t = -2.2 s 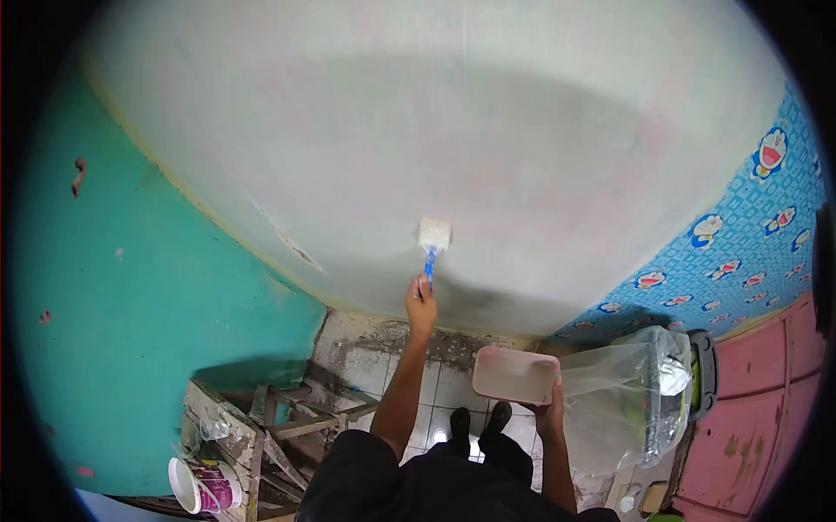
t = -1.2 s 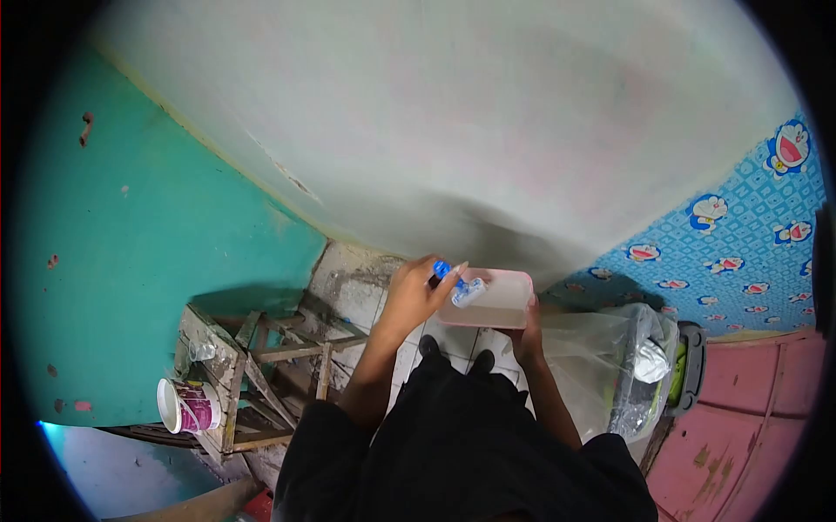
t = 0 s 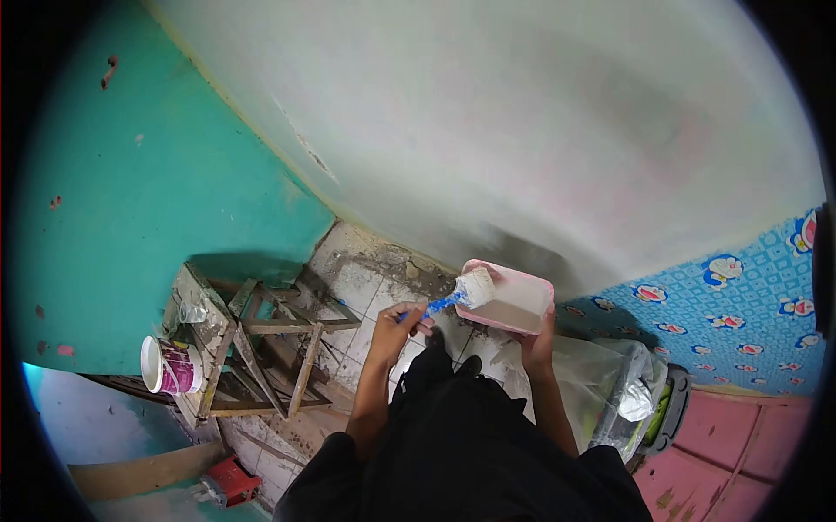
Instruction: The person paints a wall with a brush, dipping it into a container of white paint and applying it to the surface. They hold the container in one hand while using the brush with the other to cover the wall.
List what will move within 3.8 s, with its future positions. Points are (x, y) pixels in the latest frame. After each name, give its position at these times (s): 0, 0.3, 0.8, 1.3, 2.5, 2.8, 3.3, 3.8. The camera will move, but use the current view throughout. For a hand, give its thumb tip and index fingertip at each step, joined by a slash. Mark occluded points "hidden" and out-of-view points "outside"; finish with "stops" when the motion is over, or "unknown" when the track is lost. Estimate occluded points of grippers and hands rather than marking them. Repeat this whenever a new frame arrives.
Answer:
paintbrush with blue handle: (457, 296) (446, 277) (436, 204) (433, 227) (439, 230) (431, 206) (417, 166) (417, 216)
pink rectangular paint container: (508, 299) (500, 283) (503, 271) (508, 264) (507, 280) (507, 284) (499, 286) (500, 287)
left hand: (423, 305)/(428, 313) (420, 297)/(428, 299) (424, 220)/(425, 221) (425, 241)/(423, 245) (430, 245)/(429, 247) (423, 214)/(422, 223) (405, 189)/(410, 191) (408, 225)/(409, 231)
right hand: (551, 309)/(534, 297) (543, 293)/(525, 282) (548, 285)/(531, 272) (552, 278)/(534, 266) unknown

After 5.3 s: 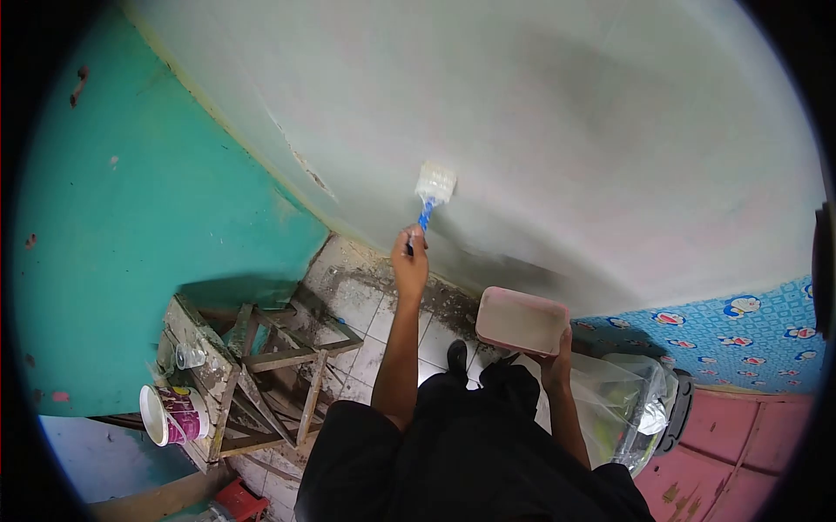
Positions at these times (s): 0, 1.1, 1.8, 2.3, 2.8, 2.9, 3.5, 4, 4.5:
paintbrush with blue handle: (430, 204) (458, 225) (455, 256) (446, 236) (447, 269) (443, 273) (462, 223) (461, 266) (460, 256)
pink rectangular paint container: (522, 322) (532, 324) (538, 330) (530, 327) (533, 330) (532, 330) (528, 328) (532, 336) (533, 333)
left hand: (416, 230)/(424, 235) (445, 252)/(453, 258) (447, 266)/(447, 273) (436, 259)/(440, 266) (438, 284)/(435, 287) (436, 283)/(433, 286) (447, 253)/(454, 260) (454, 282)/(451, 285) (452, 265)/(452, 276)
right hand: (570, 330)/(554, 318) (581, 334)/(561, 321) (583, 341)/(566, 328) stops

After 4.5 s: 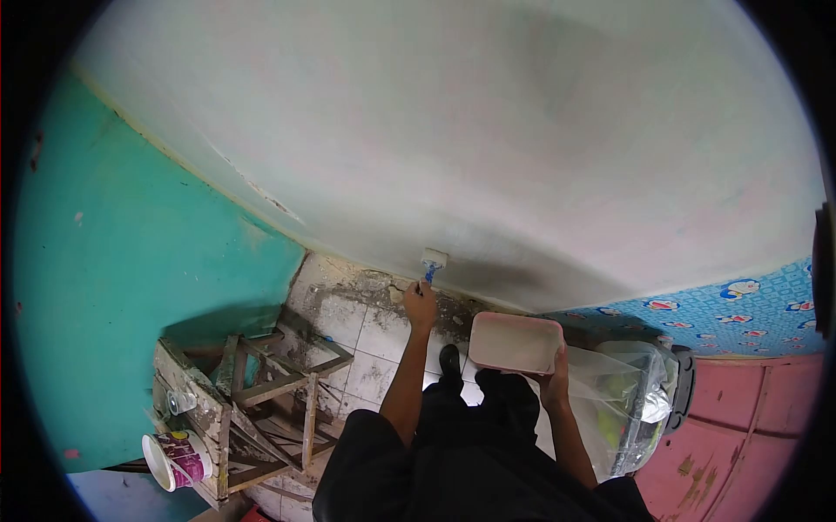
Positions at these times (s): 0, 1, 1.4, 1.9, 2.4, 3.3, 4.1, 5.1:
paintbrush with blue handle: (431, 268) (443, 289) (456, 270) (465, 272) (457, 286) (418, 170) (406, 273) (378, 215)
pink rectangular paint container: (516, 343) (524, 347) (525, 345) (531, 345) (535, 348) (514, 330) (511, 332) (498, 317)
left hand: (423, 279)/(425, 290) (439, 301)/(437, 306) (447, 287)/(452, 299) (461, 291)/(461, 298) (451, 297)/(450, 304) (393, 216)/(405, 219) (397, 289)/(394, 291) (368, 244)/(378, 246)
right hand: (564, 347)/(551, 332) (569, 352)/(557, 338) (574, 351)/(557, 337) (576, 351)/(561, 337) (579, 355)/(568, 341) (564, 335)/(550, 318) (561, 333)/(544, 320) (553, 307)/(532, 297)

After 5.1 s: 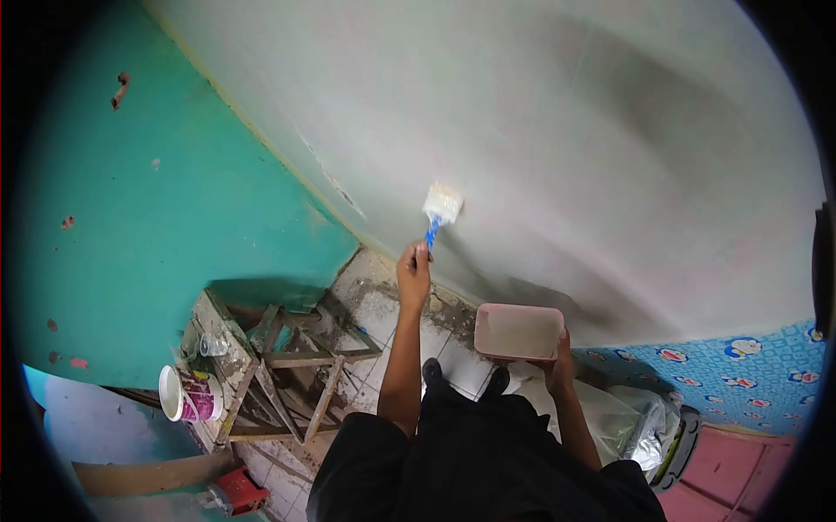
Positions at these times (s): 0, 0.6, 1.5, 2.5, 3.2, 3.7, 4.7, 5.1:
paintbrush with blue handle: (435, 223) (418, 269) (443, 301) (440, 354) (442, 296) (454, 297) (445, 268) (461, 297)
pink rectangular paint container: (519, 331) (485, 327) (468, 327) (495, 345) (486, 348) (484, 364) stops
left hand: (422, 245)/(429, 248) (401, 285)/(401, 287) (451, 293)/(439, 292) (419, 372)/(424, 372) (433, 309)/(434, 311) (450, 306)/(448, 308) (437, 283)/(439, 287) (458, 306)/(456, 312)
right hand: (567, 332)/(552, 321) (529, 340)/(516, 328) (507, 330)/(497, 316) (540, 350)/(525, 338) (516, 361)/(513, 351) (512, 371)/(511, 364) (509, 372)/(509, 363) (508, 376)/(509, 369)

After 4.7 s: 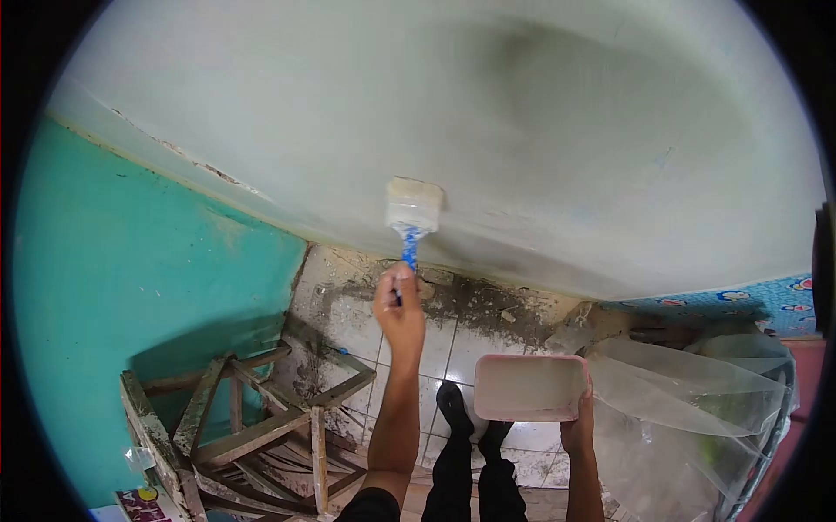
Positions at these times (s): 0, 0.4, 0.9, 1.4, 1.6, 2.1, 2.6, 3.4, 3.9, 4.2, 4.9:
paintbrush with blue handle: (411, 232) (459, 273) (437, 269) (359, 217) (406, 240) (427, 270) (271, 160) (386, 264) (140, 51) hidden (237, 113)
pink rectangular paint container: (530, 388) (531, 392) (530, 399) (519, 400) (515, 403) (510, 406) (511, 430) (632, 428) (668, 368) (663, 345) (722, 322)
left hand: (405, 270)/(413, 276) (457, 289)/(458, 299) (431, 276)/(434, 288) (351, 262)/(365, 265) (398, 265)/(406, 270) (422, 281)/(424, 290) (241, 205)/(267, 253) (378, 280)/(385, 297) (85, 129)/(108, 188) unknown
right hand: (588, 390)/(578, 369) (585, 395)/(578, 376) (586, 398)/(576, 377) (582, 398)/(568, 373) (574, 402)/(563, 377) (566, 407)/(559, 384) (600, 435)/(580, 393) (758, 398)/(696, 363) (786, 306)/(723, 269) (786, 281)/(713, 248) (815, 273)/(753, 243)

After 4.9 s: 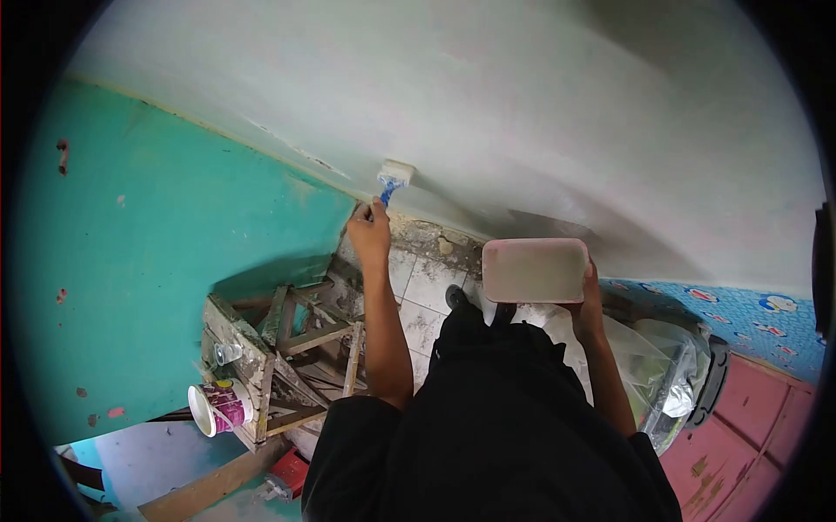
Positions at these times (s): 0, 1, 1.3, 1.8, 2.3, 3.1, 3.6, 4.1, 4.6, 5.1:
paintbrush with blue handle: (391, 185) (424, 216) (387, 186) (418, 201) (421, 199) (411, 208) (352, 164) (385, 167) (416, 221) (452, 262)
pink rectangular paint container: (534, 270) (524, 284) (524, 287) (516, 290) (518, 288) (509, 292) (504, 289) (503, 288) (507, 279) (487, 277)
left hand: (375, 198)/(379, 219) (416, 226)/(414, 236) (371, 207)/(376, 221) (414, 221)/(420, 227) (410, 212)/(412, 226) (403, 225)/(408, 235) (331, 190)/(341, 211) (379, 193)/(388, 195) (404, 247)/(404, 243) (427, 265)/(423, 257)
right hand: (593, 266)/(577, 249) (581, 280)/(569, 262) (578, 283)/(566, 264) (570, 288)/(557, 269) (573, 286)/(560, 265) (566, 288)/(552, 268) (560, 287)/(548, 266) (560, 285)/(545, 263) (562, 278)/(548, 258) (543, 269)/(523, 253)

